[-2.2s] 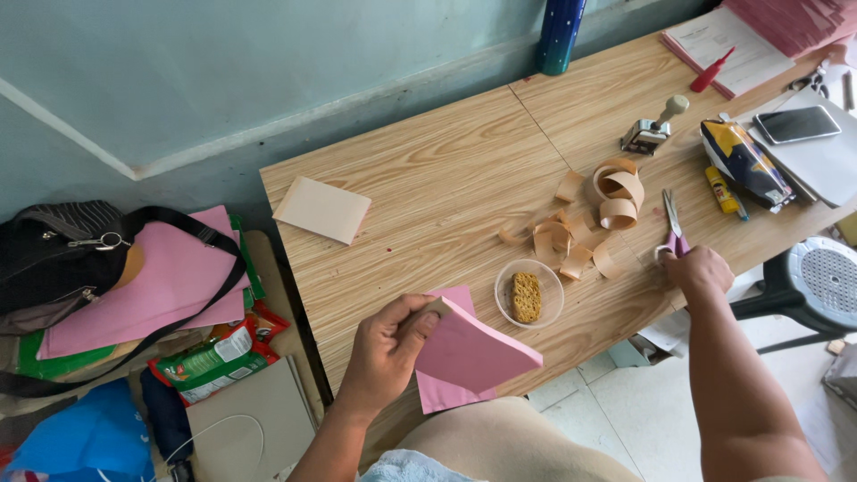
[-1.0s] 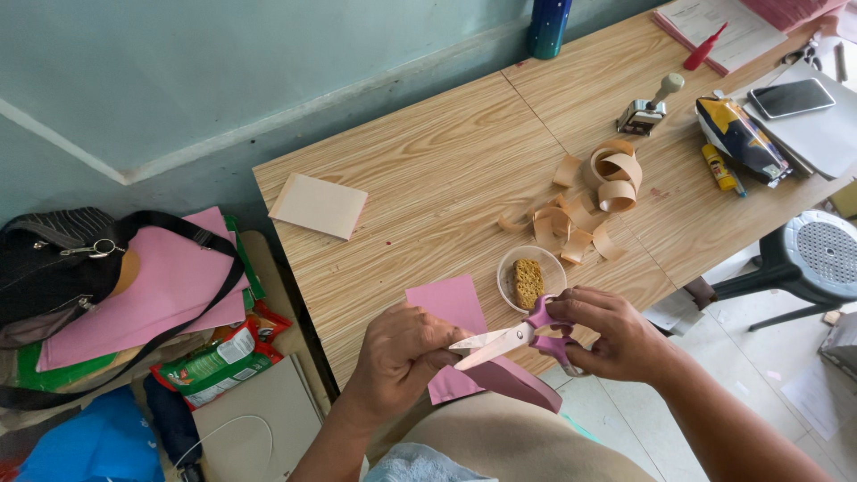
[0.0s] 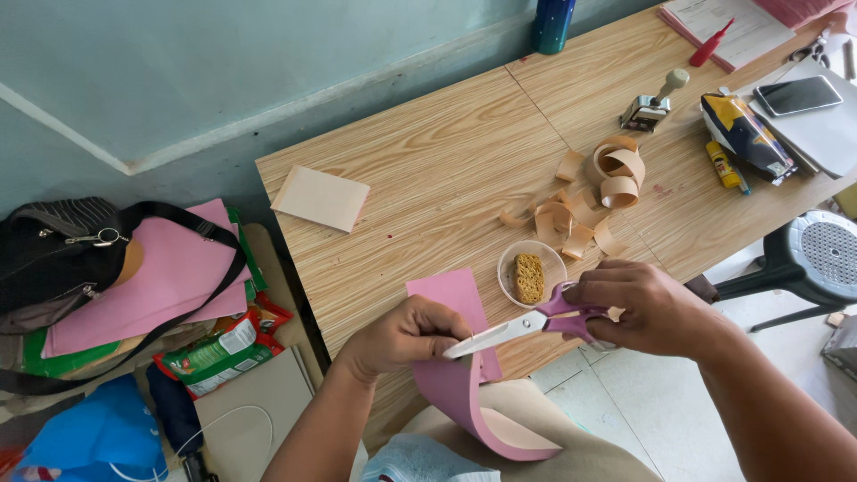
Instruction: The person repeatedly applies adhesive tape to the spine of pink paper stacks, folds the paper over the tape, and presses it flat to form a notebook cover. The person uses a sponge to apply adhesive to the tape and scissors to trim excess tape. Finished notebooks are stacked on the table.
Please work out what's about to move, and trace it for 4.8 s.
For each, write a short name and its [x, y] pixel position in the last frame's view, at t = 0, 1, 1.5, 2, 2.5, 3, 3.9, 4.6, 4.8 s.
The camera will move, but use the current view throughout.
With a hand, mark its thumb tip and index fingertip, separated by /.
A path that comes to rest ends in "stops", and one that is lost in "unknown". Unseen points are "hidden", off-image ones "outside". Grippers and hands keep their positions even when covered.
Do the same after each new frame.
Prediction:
purple-handled scissors: [530, 323] [510, 273] [504, 266] [500, 262] [660, 235] [681, 238] [680, 226] stops
pink notebook with tan back: [469, 399] [469, 295] [470, 300] [466, 298] [345, 201] [354, 180] [354, 202] stops
brown paper tape strip: [577, 241] [577, 241] [577, 241] [577, 241] [577, 241] [577, 241] [549, 242] [541, 265] [536, 271]
left hand: [459, 348]/[472, 349] [441, 267]/[452, 259] [431, 266]/[444, 266] [426, 268]/[438, 268] [328, 166]/[328, 169] [339, 137]/[338, 128] [515, 258]/[491, 197] [540, 267]/[545, 239] [526, 258]/[538, 235]
right hand: [575, 323]/[565, 305] [533, 314]/[545, 280] [535, 285]/[536, 275] [534, 282]/[531, 271] [663, 276]/[672, 262] [668, 259]/[686, 254] [557, 257]/[568, 239] [548, 291]/[540, 284] [534, 293]/[534, 287]

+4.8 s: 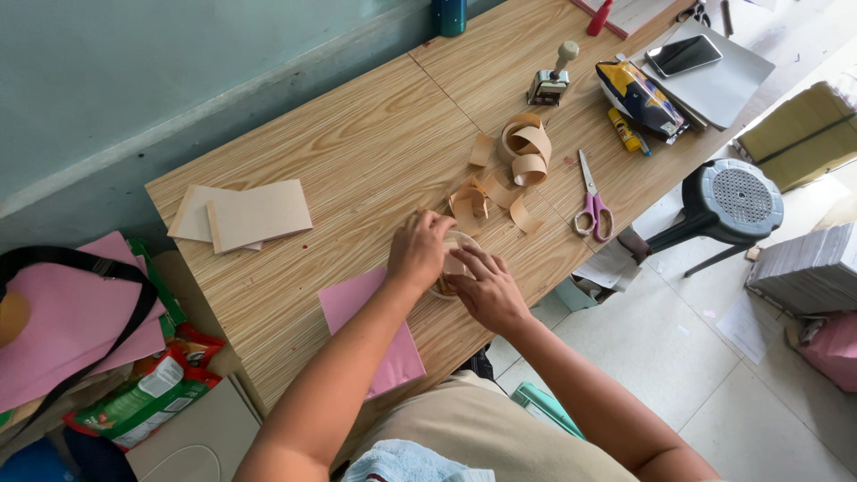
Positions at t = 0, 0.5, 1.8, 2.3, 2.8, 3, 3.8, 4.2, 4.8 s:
brown paper tape strip: [453, 261] [446, 265] hidden hidden hidden hidden [394, 322] [386, 400] [390, 393]
left hand: [442, 250]/[451, 225] [433, 288]/[437, 229] [443, 267]/[447, 265] [450, 295]/[455, 297] [464, 295]/[465, 296] [468, 296]/[461, 287] [375, 333]/[354, 316] [350, 405]/[352, 406] [360, 400]/[349, 399]
right hand: [450, 285]/[450, 279] [449, 295]/[447, 289] [475, 296]/[460, 242] [467, 306]/[455, 275] [469, 302]/[463, 274] [473, 304]/[466, 264] [421, 320]/[427, 326] [416, 378]/[426, 393] [419, 373]/[436, 386]

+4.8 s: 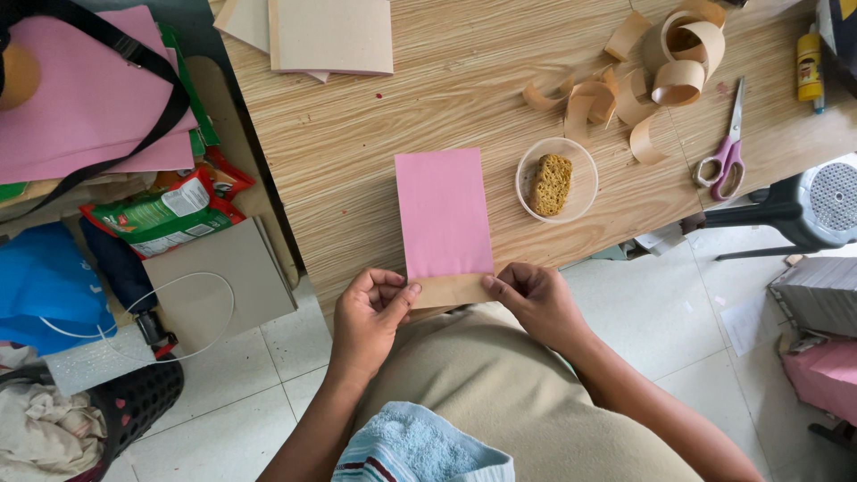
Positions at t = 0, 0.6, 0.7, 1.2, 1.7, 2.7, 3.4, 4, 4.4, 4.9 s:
pink notebook with tan back: [445, 217] [445, 217] [445, 217] [445, 217] [442, 218] [447, 247] [478, 312] [450, 238] [448, 236] [456, 237]
brown paper tape strip: [450, 291] [451, 290] [451, 290] [449, 289] [454, 286] [455, 309] [480, 219] [444, 170] stops
left hand: [416, 288]/[402, 284] [419, 285]/[404, 282] [419, 284]/[403, 282] [414, 284]/[400, 283] [429, 276]/[395, 271] [402, 315]/[402, 278] [469, 220]/[465, 212] [430, 175]/[423, 161] [429, 178]/[411, 162] [433, 179]/[418, 161]
right hand: [487, 280]/[500, 299] [485, 276]/[499, 296] [486, 275]/[499, 297] [485, 273]/[500, 295] [485, 260]/[500, 263] [510, 296]/[512, 257] [500, 229]/[500, 196] [450, 175]/[452, 160] [455, 178]/[468, 157] [460, 171]/[477, 158]

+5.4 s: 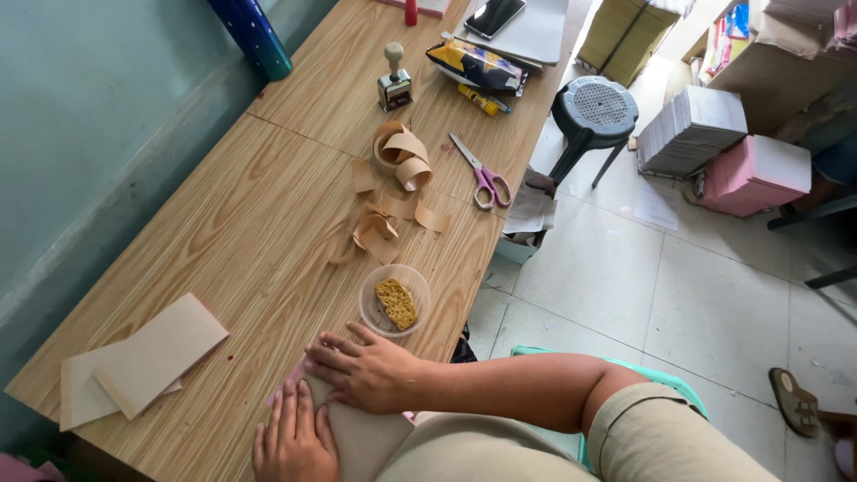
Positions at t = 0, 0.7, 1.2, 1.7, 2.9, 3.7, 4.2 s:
pink notebook with tan back: [359, 431] [350, 416] [345, 417] [355, 412] [237, 427] [220, 372] [143, 358]
brown paper tape strip: [301, 382] [298, 380] [290, 384] [303, 375] [277, 414] [141, 423] [85, 402]
left hand: [323, 405]/[299, 383] [311, 421]/[274, 395] [323, 443]/[284, 418] [331, 433]/[280, 399] [216, 461]/[206, 464] [128, 443]/[132, 430] [135, 387]/[74, 381]
right hand: [330, 399]/[306, 364] [326, 413]/[302, 361] [356, 405]/[344, 366] [355, 405]/[345, 369] [292, 422]/[260, 417] [302, 328]/[280, 334] [355, 272]/[351, 251]

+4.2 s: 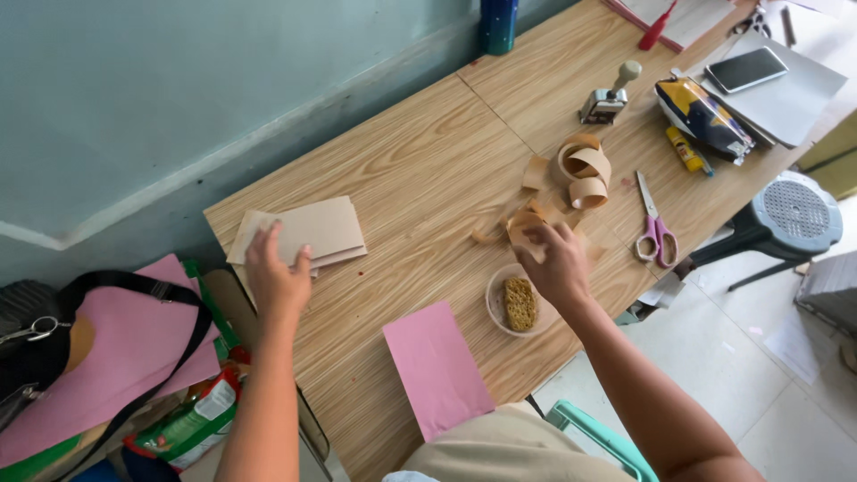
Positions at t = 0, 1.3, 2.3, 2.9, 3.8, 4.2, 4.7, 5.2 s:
brown paper tape strip: [526, 228] [538, 302] [554, 297] [552, 324] [490, 391] [470, 429] [468, 424] [466, 422]
left hand: [308, 251]/[277, 223] [528, 343]/[535, 285] [559, 308]/[550, 299] [534, 332]/[551, 307] [463, 393]/[445, 380] [444, 442]/[420, 436] [442, 429]/[427, 428] [441, 426]/[427, 427]
right hand: [515, 251]/[523, 230] [533, 305]/[528, 298] [559, 319]/[576, 309] [556, 332]/[565, 323] [515, 382]/[527, 363] [497, 414]/[510, 398] [494, 408]/[506, 389] [492, 406]/[507, 388]

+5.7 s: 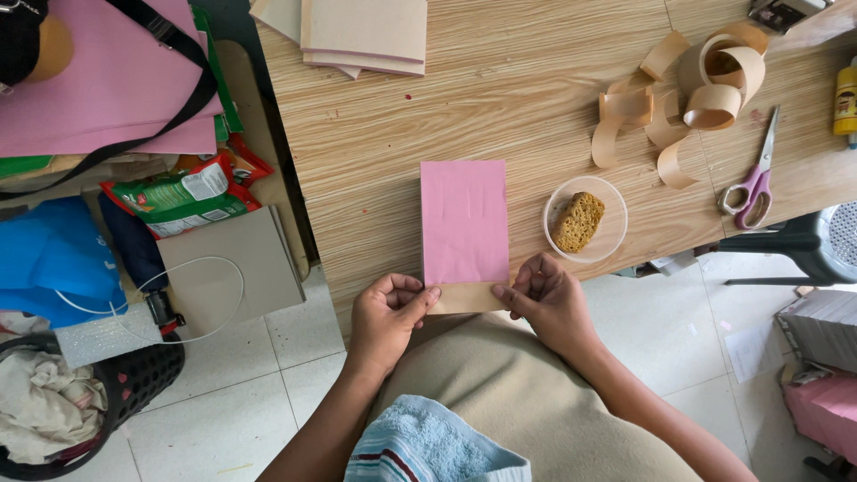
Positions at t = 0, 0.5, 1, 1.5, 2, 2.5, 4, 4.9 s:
pink notebook with tan back: [465, 225] [465, 225] [465, 231] [463, 232] [464, 265] [504, 337] [470, 243] [471, 234]
brown paper tape strip: [467, 297] [465, 298] [468, 300] [466, 296] [469, 329] [511, 278] [464, 168] [466, 171]
left hand: [438, 291]/[423, 287] [438, 290]/[421, 288] [439, 280]/[413, 281] [424, 286]/[413, 275] [430, 327]/[440, 307] [490, 292]/[503, 277] [465, 223]/[448, 168] [464, 233]/[429, 161]
right hand: [498, 293]/[520, 281] [496, 293]/[517, 282] [496, 284]/[515, 273] [498, 282]/[506, 264] [508, 319]/[502, 295] [537, 298]/[535, 268] [460, 238]/[475, 165] [487, 242]/[506, 224]

